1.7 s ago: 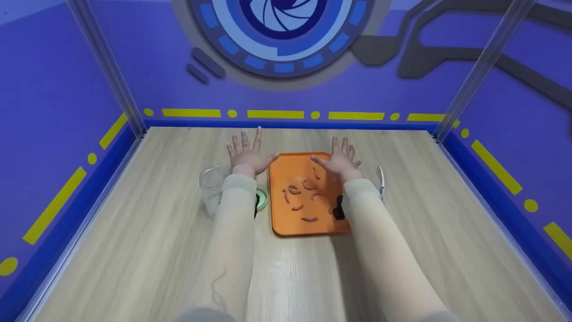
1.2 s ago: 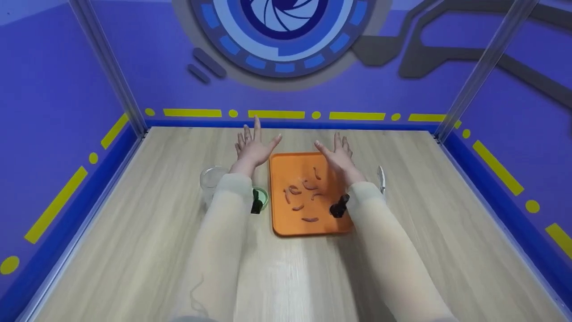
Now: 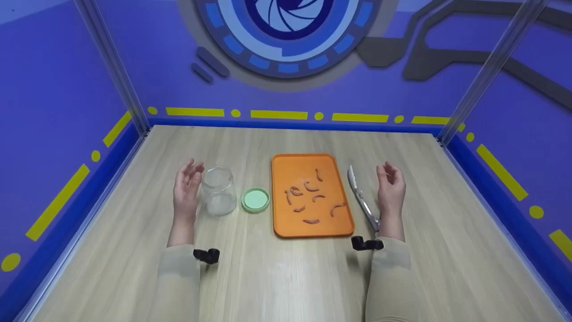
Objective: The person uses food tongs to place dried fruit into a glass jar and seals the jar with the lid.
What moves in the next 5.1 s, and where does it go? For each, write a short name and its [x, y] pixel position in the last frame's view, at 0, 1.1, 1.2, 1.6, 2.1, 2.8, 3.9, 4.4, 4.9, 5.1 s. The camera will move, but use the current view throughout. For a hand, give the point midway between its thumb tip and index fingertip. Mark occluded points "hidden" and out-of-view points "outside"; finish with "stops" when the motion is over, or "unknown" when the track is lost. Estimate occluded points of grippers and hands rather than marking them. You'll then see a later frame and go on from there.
metal food tongs: [365, 200] [365, 200] [374, 194] [373, 187] [374, 188] [378, 178] [333, 177] stops
left hand: [200, 170] [214, 189] stops
right hand: [386, 167] [381, 196] [377, 197] [372, 199] [373, 200] [376, 193] [345, 195] stops

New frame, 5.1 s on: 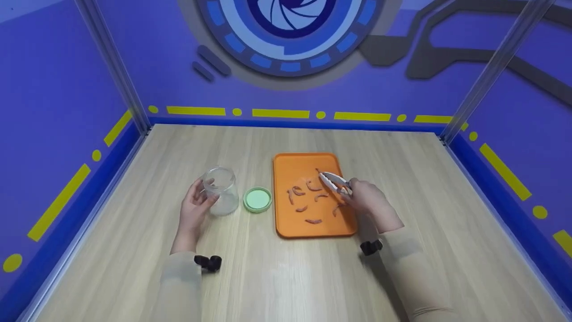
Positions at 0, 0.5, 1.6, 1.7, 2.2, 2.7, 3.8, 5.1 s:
metal food tongs: [341, 187] [342, 184] [301, 178] [295, 178] [268, 180] [252, 180] [266, 182] [322, 205]
thin dried fruit strip: [319, 174] [319, 171] [266, 161] [259, 161] [229, 167] [215, 171] hidden hidden
right hand: [350, 197] [350, 195] [309, 189] [303, 190] [279, 191] [265, 190] [279, 192] [332, 212]

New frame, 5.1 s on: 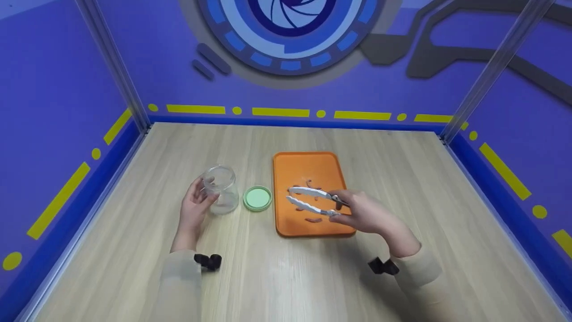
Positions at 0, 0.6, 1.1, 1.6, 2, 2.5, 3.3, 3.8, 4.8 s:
metal food tongs: [322, 204] [337, 217] [341, 221] [340, 222] [340, 222] [340, 220] [326, 206] [312, 193] [269, 175]
curved dried fruit strip: [313, 220] [313, 220] [313, 220] [313, 220] [312, 220] [312, 217] [296, 200] [281, 187] [236, 169]
right hand: [332, 211] [346, 224] [347, 227] [349, 229] [349, 229] [348, 226] [335, 212] [321, 202] [281, 188]

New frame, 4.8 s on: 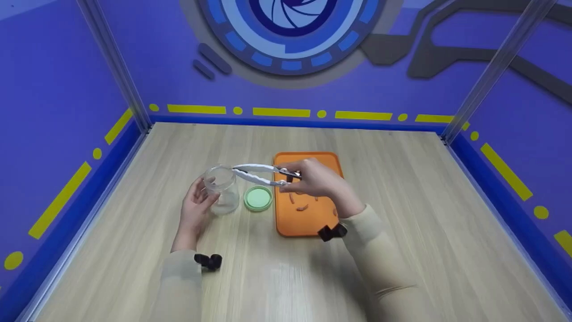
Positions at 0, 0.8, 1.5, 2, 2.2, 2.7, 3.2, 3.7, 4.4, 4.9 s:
metal food tongs: [270, 175] [249, 176] [250, 176] [259, 177] [264, 177] [285, 182] [303, 189] [315, 197] [323, 205] [326, 206]
curved dried fruit strip: [237, 169] [218, 171] hidden hidden hidden hidden hidden hidden hidden hidden
right hand: [282, 188] [261, 185] [262, 184] [272, 187] [277, 189] [294, 191] [311, 197] [324, 204] [337, 213] [339, 217]

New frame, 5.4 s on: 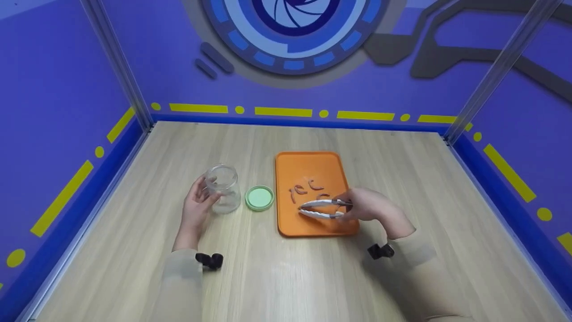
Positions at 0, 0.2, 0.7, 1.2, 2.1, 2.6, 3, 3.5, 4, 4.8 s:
metal food tongs: [329, 208] [329, 208] [330, 208] [326, 204] [314, 190] [299, 181] [277, 174] [257, 172] [249, 174] [250, 174]
short dried fruit strip: [303, 207] [303, 207] [303, 207] [297, 203] [284, 186] [266, 174] [244, 168] [225, 167] [220, 170] hidden
right hand: [343, 220] [342, 219] [344, 218] [337, 214] [323, 201] [307, 189] [288, 185] [269, 180] [262, 183] [263, 183]

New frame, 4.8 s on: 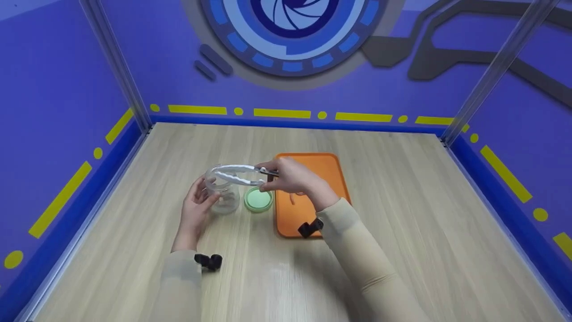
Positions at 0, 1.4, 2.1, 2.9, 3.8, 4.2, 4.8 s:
metal food tongs: [249, 175] [279, 180] [307, 188] [334, 198] [356, 202] [368, 205] [373, 209]
right hand: [262, 184] [287, 188] [314, 198] [343, 208] [365, 211] [373, 214] [379, 217]

